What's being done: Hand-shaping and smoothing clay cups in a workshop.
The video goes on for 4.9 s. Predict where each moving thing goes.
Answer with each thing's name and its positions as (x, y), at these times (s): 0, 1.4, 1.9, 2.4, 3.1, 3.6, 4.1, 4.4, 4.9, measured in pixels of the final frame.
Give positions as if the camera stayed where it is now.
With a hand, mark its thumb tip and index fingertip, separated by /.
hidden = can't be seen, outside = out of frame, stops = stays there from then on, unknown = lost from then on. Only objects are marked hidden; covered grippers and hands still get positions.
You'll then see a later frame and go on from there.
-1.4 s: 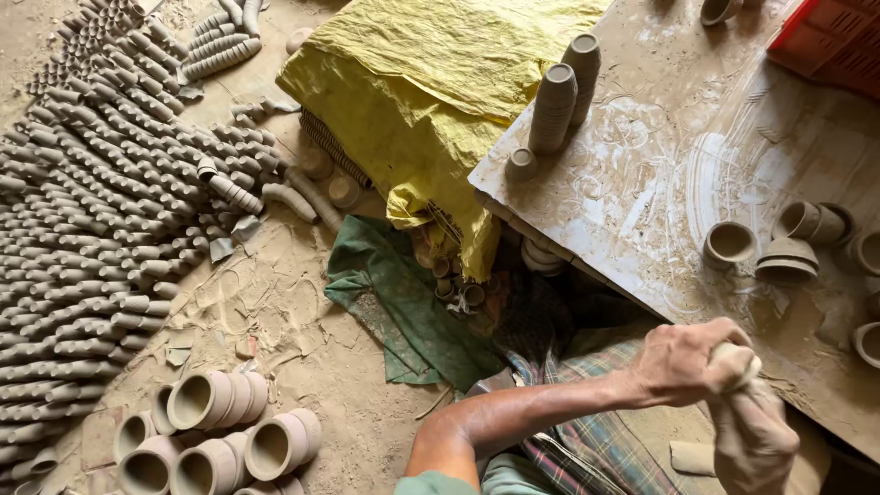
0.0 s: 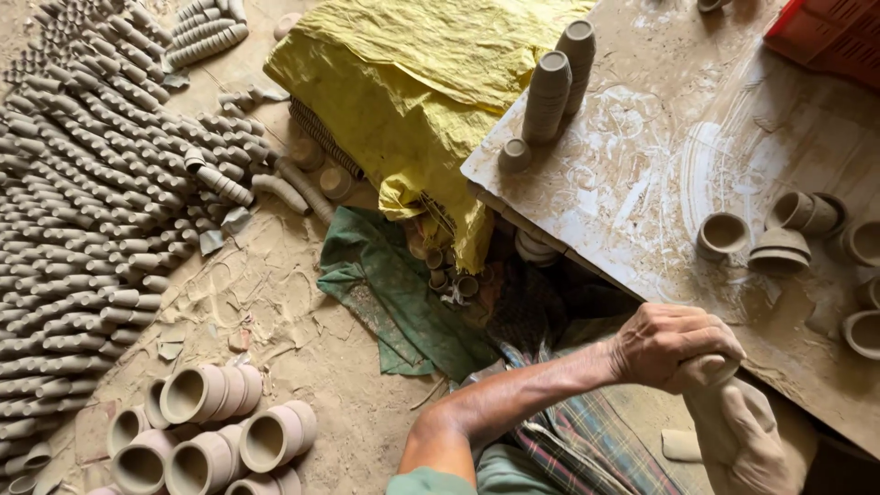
worn sandpaper piece: (710, 410) (708, 420) (708, 403) (716, 367) (705, 370) (693, 404) (698, 414) (695, 412) (700, 399)
small clay cup: (710, 366) (708, 374) (726, 360) (710, 351) (707, 345) (705, 352) (710, 365) stops
left hand: (720, 359)/(734, 351) (728, 376)/(742, 361) (739, 348)/(730, 358) (717, 330)/(723, 344) (722, 321)/(713, 339) (720, 329)/(728, 340) (721, 348)/(733, 347) (718, 358)/(731, 353) (715, 347)/(715, 357)
right hand: (706, 383)/(692, 367) (727, 391)/(714, 375) (697, 400)/(700, 379) (684, 388)/(690, 364) (701, 381)/(702, 363) (713, 390)/(691, 376) (735, 389)/(692, 376) (704, 388)/(680, 378) (696, 399)/(682, 382)

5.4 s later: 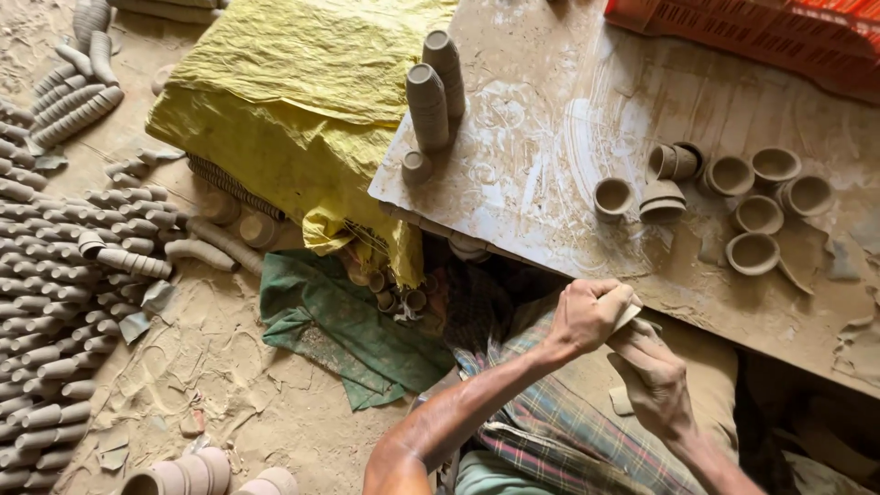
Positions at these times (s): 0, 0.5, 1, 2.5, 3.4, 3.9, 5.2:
worn sandpaper piece: (635, 327) (652, 356) (637, 367) (690, 332) (635, 326) (650, 322) (629, 353)
small clay cup: (620, 311) (634, 320) (625, 319) (602, 291) (620, 317) (622, 318) (622, 310)
left hand: (625, 289)/(633, 301) (637, 306)/(645, 303) (632, 301)/(645, 301) (602, 251)/(629, 277) (630, 284)/(638, 305) (630, 283)/(640, 304) (629, 289)/(637, 292)
right hand: (616, 364)/(606, 351) (637, 352)/(626, 338) (641, 355)/(620, 345) (687, 338)/(688, 300) (605, 344)/(610, 320) (609, 333)/(609, 313) (618, 345)/(600, 330)

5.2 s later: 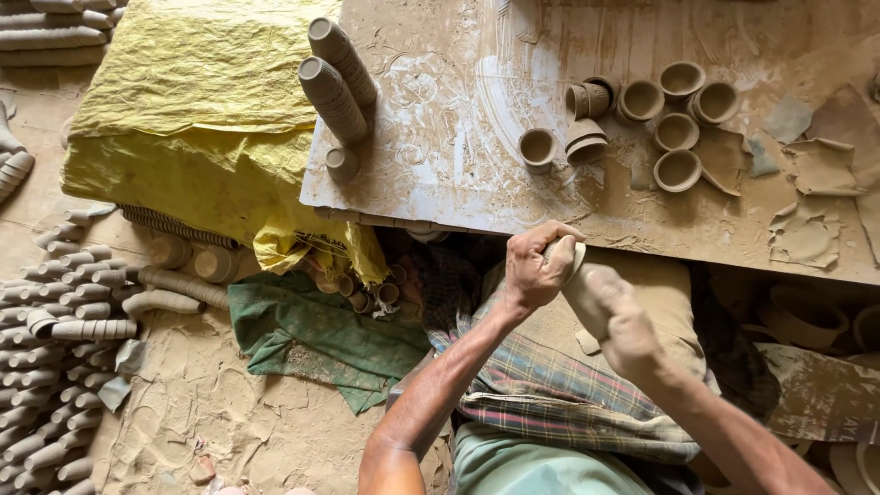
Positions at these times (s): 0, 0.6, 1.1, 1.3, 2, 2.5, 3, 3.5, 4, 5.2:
worn sandpaper piece: (584, 297) (601, 264) (580, 271) (602, 261) (606, 258) (604, 259) (600, 303) (583, 287) (588, 289) (596, 305)
small clay cup: (567, 258) (573, 258) (571, 252) (575, 255) (577, 259) (578, 260) (577, 259) (576, 264) (566, 256) (584, 273)
left hand: (567, 236)/(577, 237) (575, 234)/(583, 243) (571, 229)/(583, 241) (577, 233)/(587, 245) (578, 233)/(589, 245) (577, 233)/(591, 244) (581, 237)/(591, 237) (574, 239)/(585, 247) (588, 249)/(572, 244) (588, 254)/(598, 254)
right hand: (571, 292)/(554, 281) (566, 298)/(560, 278) (564, 293)/(565, 267) (564, 299)/(563, 271) (573, 292)/(566, 277) (566, 299)/(565, 269) (590, 309)/(576, 286) (576, 305)/(569, 278) (609, 273)/(582, 264) (583, 322)/(572, 305)

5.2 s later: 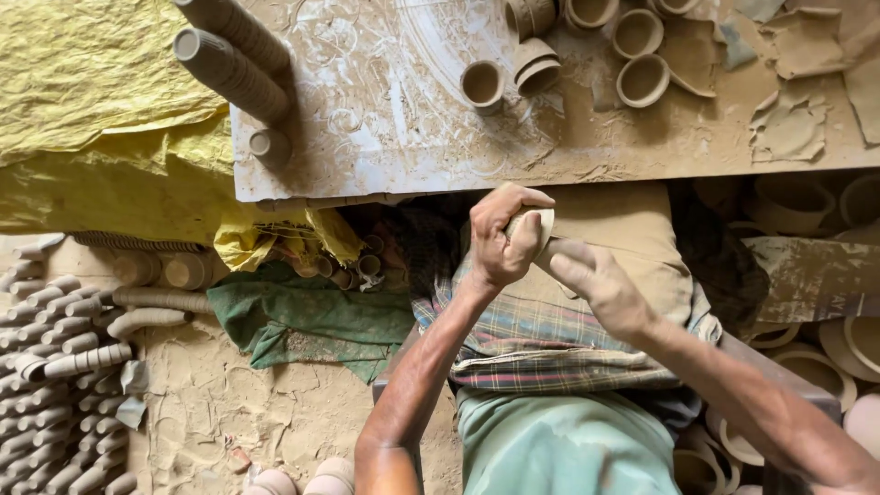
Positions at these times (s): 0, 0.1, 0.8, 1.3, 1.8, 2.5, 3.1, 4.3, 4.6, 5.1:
worn sandpaper piece: (555, 256) (556, 258) (555, 245) (557, 223) (559, 258) (589, 217) (564, 221) (642, 239) (646, 246) (644, 251)
small clay cup: (533, 228) (532, 231) (529, 232) (529, 233) (537, 238) (521, 224) (531, 228) (496, 277) (292, 159) (284, 149)
left hand: (533, 207)/(545, 203) (541, 215)/(544, 199) (534, 201)/(542, 206) (524, 195)/(541, 210) (544, 215)/(539, 202) (499, 180)/(530, 203) (532, 195)/(545, 206) (472, 252)/(504, 272) (289, 162)/(261, 160) (292, 131)/(286, 131)
right hand: (545, 278)/(531, 261) (543, 261)/(523, 259) (543, 262)/(532, 254) (530, 274)/(518, 253) (574, 229)/(543, 233) (560, 264)/(539, 244) (531, 269)/(527, 258) (666, 223)/(638, 209) (673, 228)/(644, 216) (666, 231)/(638, 221)

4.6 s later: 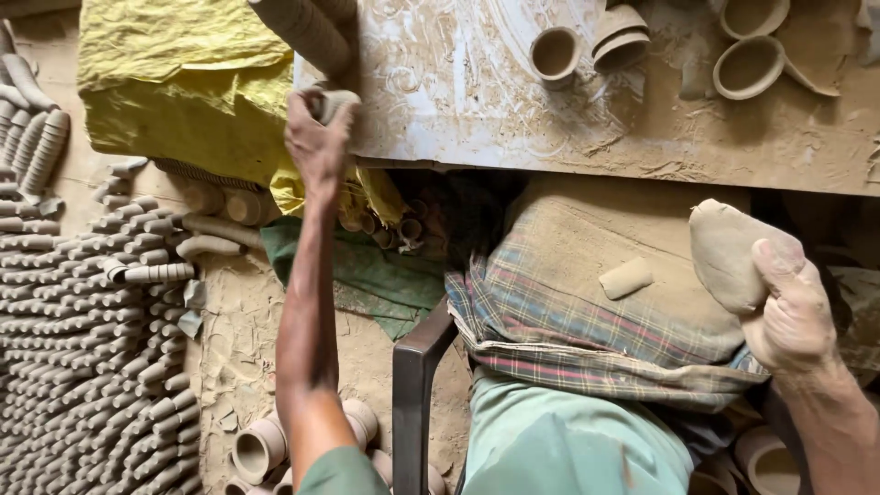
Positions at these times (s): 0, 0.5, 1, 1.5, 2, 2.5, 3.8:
worn sandpaper piece: (729, 256) (724, 261) (709, 256) (710, 240) (717, 237) (717, 244) (786, 275)
small clay cup: (337, 110) (322, 98) (307, 86) stops
small ribbed clay cup: (555, 55) (555, 55) (565, 88) (645, 181) (654, 192) (621, 175) (372, 226)
left hand: (348, 105)/(321, 100) (356, 70)/(349, 70) (516, 68)/(545, 92) (568, 152)/(596, 179) (575, 171)/(619, 172) (580, 202)/(573, 185) (383, 226)/(384, 219)
right hand: (770, 241)/(736, 219) (760, 244)/(726, 223) (746, 243)/(706, 221) (761, 226)/(715, 205) (769, 227)/(719, 203) (766, 231)/(719, 207) (793, 235)/(754, 216)

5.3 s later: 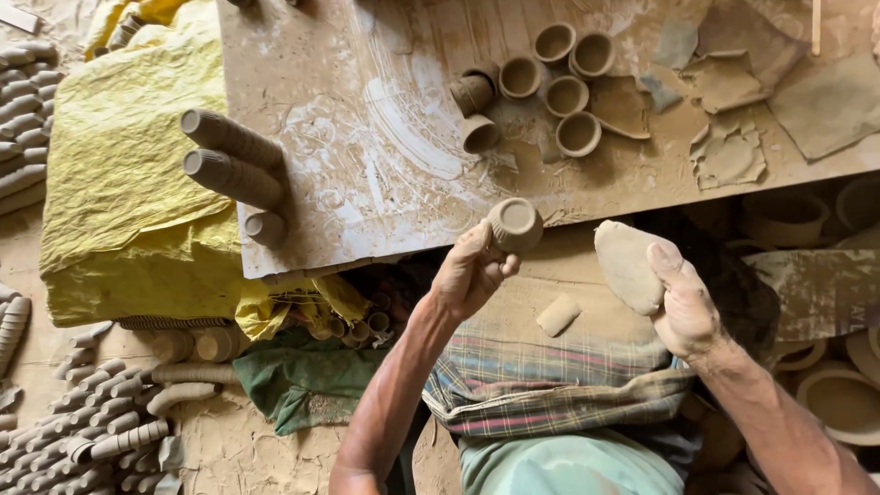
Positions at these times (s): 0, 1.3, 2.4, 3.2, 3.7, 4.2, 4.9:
worn sandpaper piece: (630, 265) (573, 241) (582, 255) (568, 231) (588, 236) (577, 232) (597, 230)
small clay cup: (514, 224) (559, 267) (532, 239) (560, 265) (547, 246) (566, 254) (527, 232)
left hand: (482, 225)/(508, 218) (568, 286)/(579, 279) (559, 262)/(559, 243) (559, 265)/(575, 256) (528, 242)/(554, 238) (569, 275)/(578, 258) (551, 271)/(521, 210)
right hand: (657, 247)/(621, 235) (607, 239)/(569, 242) (598, 242)/(566, 217) (602, 217)/(560, 205) (618, 211)/(580, 192) (618, 219)/(578, 206) (634, 208)/(601, 184)

